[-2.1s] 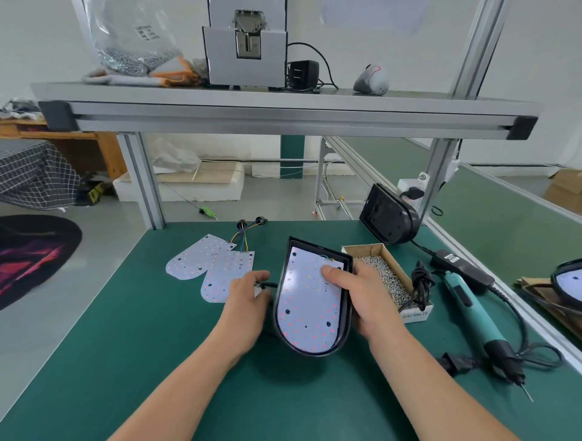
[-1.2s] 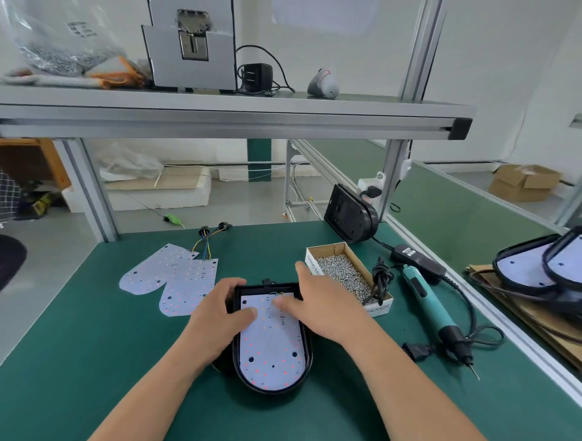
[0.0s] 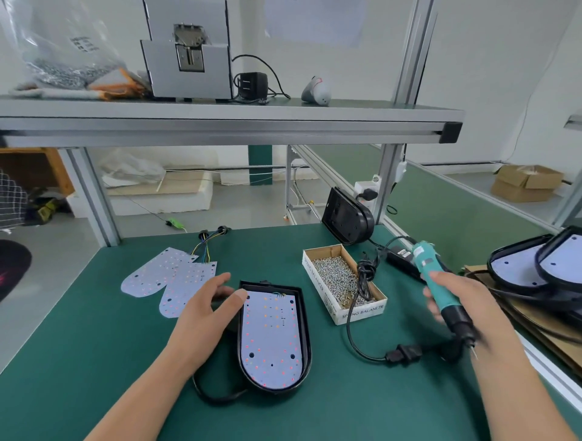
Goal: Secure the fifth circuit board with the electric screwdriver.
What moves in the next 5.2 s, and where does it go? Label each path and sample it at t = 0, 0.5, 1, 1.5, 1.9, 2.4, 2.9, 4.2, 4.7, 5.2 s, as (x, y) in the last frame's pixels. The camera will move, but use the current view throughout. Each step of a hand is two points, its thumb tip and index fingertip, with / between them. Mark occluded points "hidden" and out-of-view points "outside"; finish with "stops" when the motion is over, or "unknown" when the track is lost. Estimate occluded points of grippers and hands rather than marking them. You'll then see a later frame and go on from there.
teal electric screwdriver: (443, 291) (442, 278) (434, 278) (434, 281) (432, 285) (424, 289) (402, 272) (363, 250) stops
bundled black power cord: (366, 274) (405, 259) (404, 272) (404, 272) (404, 272) (420, 272) (440, 271) (403, 269) stops
left hand: (242, 292)/(232, 273) (245, 277)/(246, 264) (339, 283)/(340, 286) (329, 284)/(338, 291) (329, 280)/(339, 287) (328, 254)/(331, 263) (279, 275)/(282, 275) (283, 301)/(290, 297) (283, 304)/(290, 301) (283, 306)/(290, 302)
right hand: (430, 275)/(422, 283) (431, 255)/(432, 261) (434, 254)/(424, 256) (425, 256)/(425, 261) (417, 257)/(420, 263) (418, 258)/(413, 264) (392, 250)/(387, 247) (361, 229)/(364, 230) (353, 231)/(358, 231) (351, 233)/(356, 232)

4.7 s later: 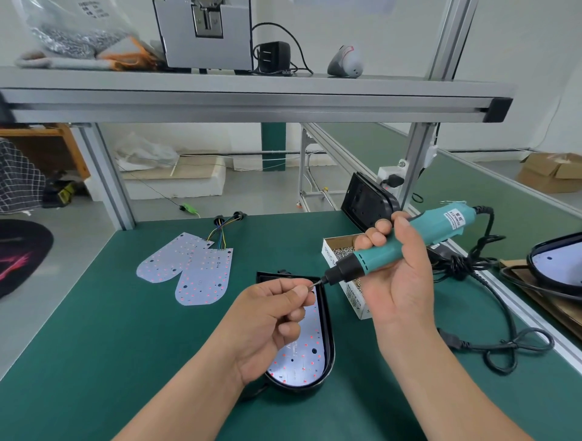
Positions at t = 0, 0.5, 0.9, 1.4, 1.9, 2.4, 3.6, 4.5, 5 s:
black lamp casing with white LED board: (304, 338) (304, 338) (304, 338) (304, 338) (304, 338) (304, 338) (304, 338) (295, 329) (296, 328)
teal electric screwdriver: (400, 242) (399, 244) (399, 245) (402, 245) (404, 241) (399, 248) (405, 252) (390, 248) (375, 242)
bundled black power cord: (457, 266) (457, 266) (457, 266) (457, 266) (457, 266) (457, 266) (457, 266) (457, 266) (438, 233)
small silver screw: (311, 286) (313, 289) (313, 291) (313, 290) (316, 292) (317, 291) (323, 286) (321, 300) (318, 302)
left hand: (307, 297)/(314, 294) (306, 298)/(313, 294) (307, 300)/(314, 296) (311, 303)/(315, 295) (311, 303)/(313, 293) (310, 300)/(314, 290) (260, 263)/(260, 280) (277, 302)/(260, 299) (278, 300)/(259, 299)
right hand: (387, 220)/(392, 219) (384, 222)/(390, 220) (383, 223)/(390, 221) (385, 223)/(393, 220) (384, 225)/(393, 215) (386, 223)/(391, 224) (389, 233)/(396, 234) (365, 238)/(375, 232) (342, 242)/(350, 236)

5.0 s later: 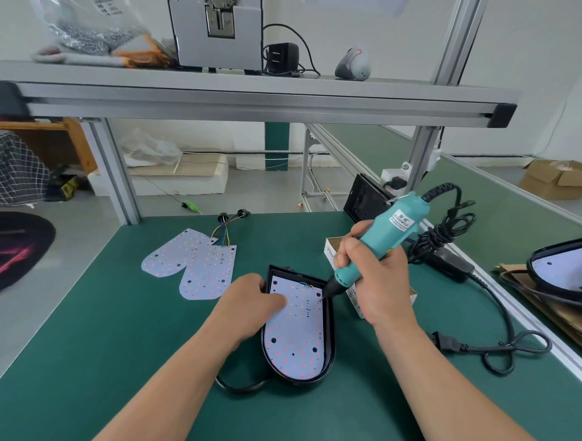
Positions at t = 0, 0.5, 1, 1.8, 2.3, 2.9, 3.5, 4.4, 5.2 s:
teal electric screwdriver: (378, 242) (374, 242) (382, 246) (359, 234) (360, 244) (359, 243) (358, 239) (358, 239) (364, 243)
bundled black power cord: (441, 234) (420, 235) (427, 263) (407, 269) stops
left hand: (280, 297)/(263, 295) (282, 297)/(264, 294) (272, 269)/(258, 286) (237, 291)/(247, 270) (231, 252)/(239, 263) (256, 265)/(259, 266) (269, 286)/(273, 276) (268, 289)/(275, 282) (260, 276)/(258, 291)
right hand: (346, 241)/(353, 235) (342, 242)/(349, 238) (360, 235)/(366, 227) (345, 218)/(352, 214) (343, 228)/(351, 222) (344, 226)/(350, 220) (347, 219)/(351, 217) (342, 222)/(349, 218) (350, 224)/(356, 223)

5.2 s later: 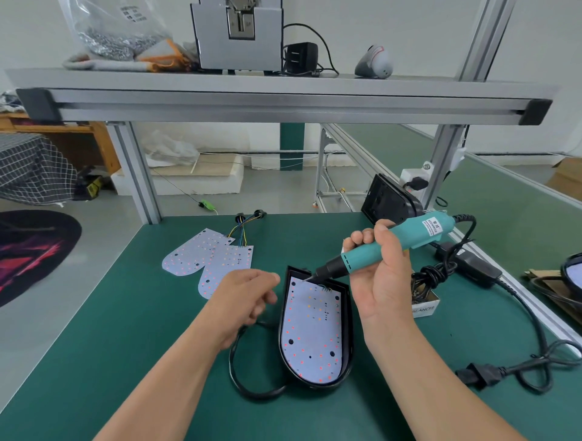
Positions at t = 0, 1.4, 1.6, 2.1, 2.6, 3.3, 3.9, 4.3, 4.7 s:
teal electric screwdriver: (385, 246) (349, 232) (352, 233) (381, 241) (383, 244) (379, 246) (370, 249) (372, 247) (388, 242)
bundled black power cord: (433, 275) (395, 230) (400, 232) (433, 273) stops
small silver screw: (304, 281) (288, 293) hidden hidden hidden hidden hidden hidden hidden
left hand: (277, 277)/(275, 292) (289, 311)/(281, 306) (289, 311)/(283, 307) (254, 290)/(266, 280) (247, 272)/(255, 263) (243, 282)/(250, 263) (258, 260)/(268, 255) (274, 265)/(281, 266) (290, 283)/(294, 278)
right hand: (370, 226)/(377, 225) (318, 233)/(326, 230) (321, 236)/(327, 226) (364, 228)/(369, 221) (366, 229)/(371, 223) (360, 234)/(368, 225) (350, 237)/(356, 227) (355, 234)/(360, 225) (376, 224)/(381, 218)

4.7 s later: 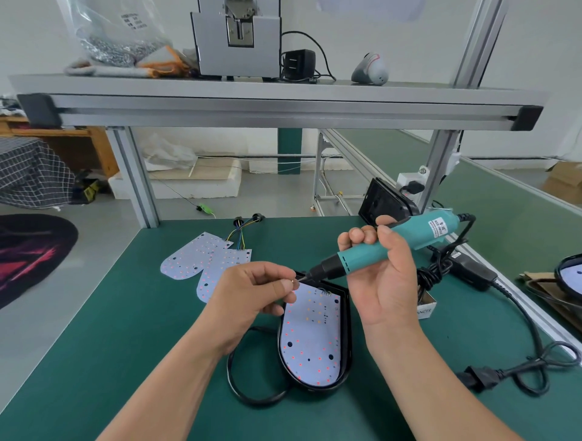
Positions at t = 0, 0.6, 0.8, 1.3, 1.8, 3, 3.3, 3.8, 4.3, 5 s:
black lamp casing with white LED board: (315, 332) (315, 332) (315, 332) (315, 332) (314, 331) (302, 320) (301, 321) (303, 319) (302, 319) (302, 314)
teal electric screwdriver: (385, 245) (385, 245) (383, 244) (378, 250) (388, 253) (350, 264) (344, 266) (356, 258) (434, 258) (452, 291)
bundled black power cord: (434, 271) (434, 271) (434, 271) (434, 271) (430, 276) (390, 240) (388, 237) (397, 237) hidden hidden
small silver screw: (296, 281) (297, 282) (295, 283) (298, 283) (309, 304) (298, 348) (298, 348) hidden hidden hidden
left hand: (288, 286)/(292, 281) (290, 288)/(296, 282) (291, 288)/(294, 283) (293, 289)/(295, 274) (301, 300)/(291, 288) (276, 307)/(279, 299) (274, 306)/(277, 300) (275, 304)/(277, 297) (276, 303)/(277, 297) (273, 299)/(269, 302)
right hand: (373, 228)/(378, 221) (373, 228)/(378, 222) (367, 226)/(374, 221) (370, 226)/(373, 231) (374, 231)/(378, 232) (325, 263)/(329, 254) (313, 268)/(325, 267) (328, 246)/(327, 242) (424, 233)/(424, 238) (433, 282)/(452, 289)

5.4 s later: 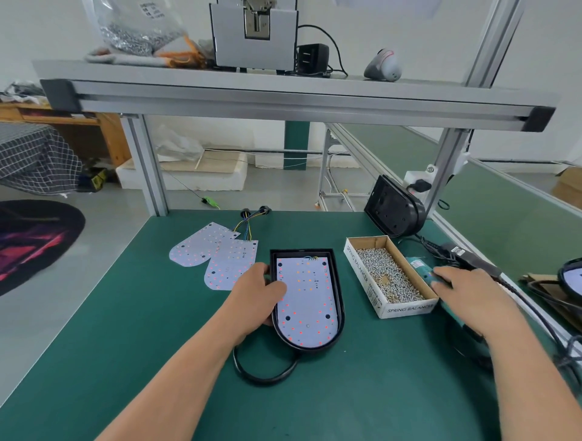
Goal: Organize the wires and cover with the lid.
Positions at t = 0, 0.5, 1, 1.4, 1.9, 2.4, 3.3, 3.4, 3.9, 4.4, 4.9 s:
black lamp casing with white LED board: (306, 299) (308, 292) (324, 275) (321, 302) (322, 328) (331, 320) (334, 344) stops
teal electric screwdriver: (446, 291) (456, 301) stops
left hand: (279, 287)/(281, 279) (284, 276)/(280, 268) (259, 245)/(283, 262) (271, 254)/(277, 269) (316, 289)/(315, 289) (324, 296)/(320, 285) (333, 285)/(339, 297) (330, 290)/(336, 301) (328, 295)/(339, 308) (324, 317)/(333, 335) (331, 310)/(341, 314)
right hand: (436, 280)/(434, 285) (342, 277)/(347, 262) (350, 281)/(343, 264) (363, 303)/(338, 283) (337, 358)/(315, 294) (368, 346)/(335, 277) (333, 275)/(329, 268) (330, 276)/(332, 263) (330, 274)/(333, 267) (339, 274)/(344, 266) (341, 266)/(336, 258)

